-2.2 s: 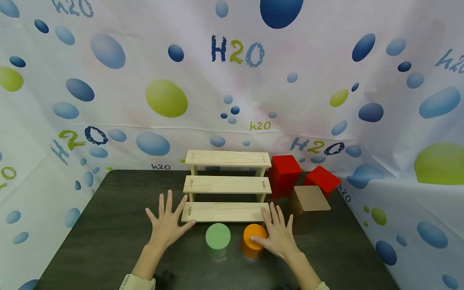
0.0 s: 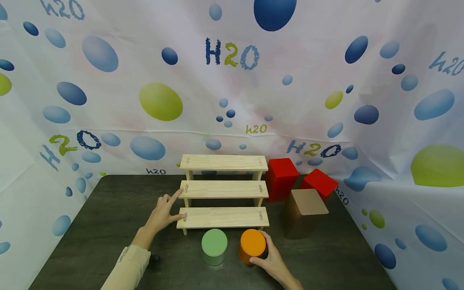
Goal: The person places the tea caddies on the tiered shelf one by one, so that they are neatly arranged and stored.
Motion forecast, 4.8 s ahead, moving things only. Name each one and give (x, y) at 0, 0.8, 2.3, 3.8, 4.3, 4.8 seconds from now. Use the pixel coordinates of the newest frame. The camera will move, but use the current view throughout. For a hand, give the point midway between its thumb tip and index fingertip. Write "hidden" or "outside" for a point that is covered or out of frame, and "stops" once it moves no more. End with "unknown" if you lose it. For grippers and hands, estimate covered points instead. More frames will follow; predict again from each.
orange round tea caddy: (252, 246) (252, 246) (256, 230) (250, 218) (249, 214) (249, 211)
right hand: (253, 243) (254, 243) (258, 228) (254, 214) (254, 210) (252, 208)

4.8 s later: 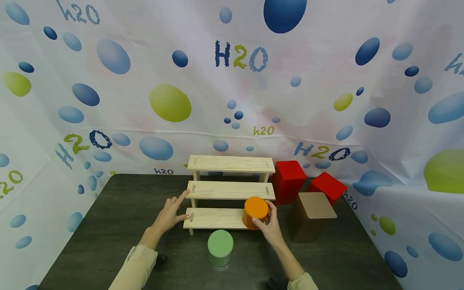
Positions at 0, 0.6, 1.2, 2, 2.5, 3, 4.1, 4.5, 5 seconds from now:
right hand: (259, 210) (259, 209) (267, 214) (267, 226) (258, 234) (247, 238) (225, 243) stops

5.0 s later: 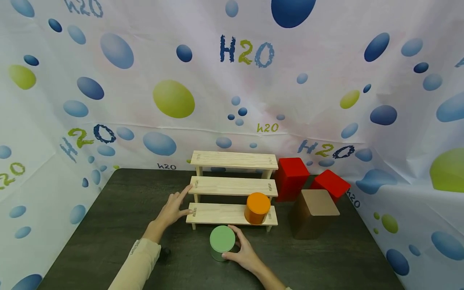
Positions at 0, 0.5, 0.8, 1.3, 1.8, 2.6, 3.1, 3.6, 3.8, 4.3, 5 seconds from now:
green round tea caddy: (223, 242) (223, 240) (223, 237) (224, 229) (224, 222) (222, 212) (221, 209) stops
right hand: (224, 238) (225, 236) (225, 233) (226, 227) (226, 219) (225, 209) (223, 206) (222, 204) (223, 203) (224, 203) (230, 212)

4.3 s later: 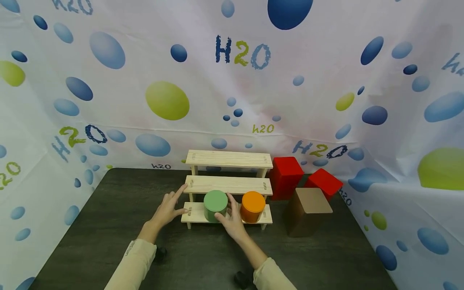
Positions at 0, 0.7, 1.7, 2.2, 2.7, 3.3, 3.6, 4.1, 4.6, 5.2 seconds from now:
right hand: (220, 203) (226, 211) (248, 228) (269, 226) (289, 223) (301, 225) (306, 224) (318, 220) (319, 215) (319, 211)

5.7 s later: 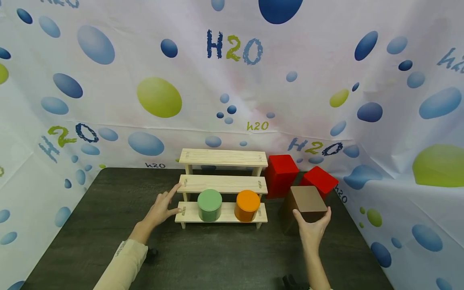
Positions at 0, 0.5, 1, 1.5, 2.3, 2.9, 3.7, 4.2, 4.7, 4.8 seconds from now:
tall gold square tea caddy: (303, 209) (303, 209) (303, 211) (304, 211) (303, 204) (304, 196) (300, 181) (293, 169) (284, 161) (282, 158)
right hand: (314, 209) (313, 209) (313, 211) (316, 211) (319, 205) (321, 198) (318, 182) (310, 169) (300, 155) (299, 152)

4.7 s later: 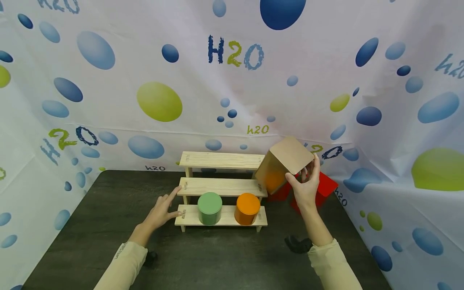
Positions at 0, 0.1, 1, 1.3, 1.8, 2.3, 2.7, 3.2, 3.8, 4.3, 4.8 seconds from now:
tall gold square tea caddy: (284, 166) (283, 163) (270, 155) (268, 153) (264, 150) (260, 148) (259, 147) (256, 146) (253, 144) (252, 144) (245, 144)
right hand: (300, 160) (299, 158) (284, 148) (283, 145) (279, 142) (275, 139) (275, 136) (272, 132) (269, 130) (268, 129) (261, 128)

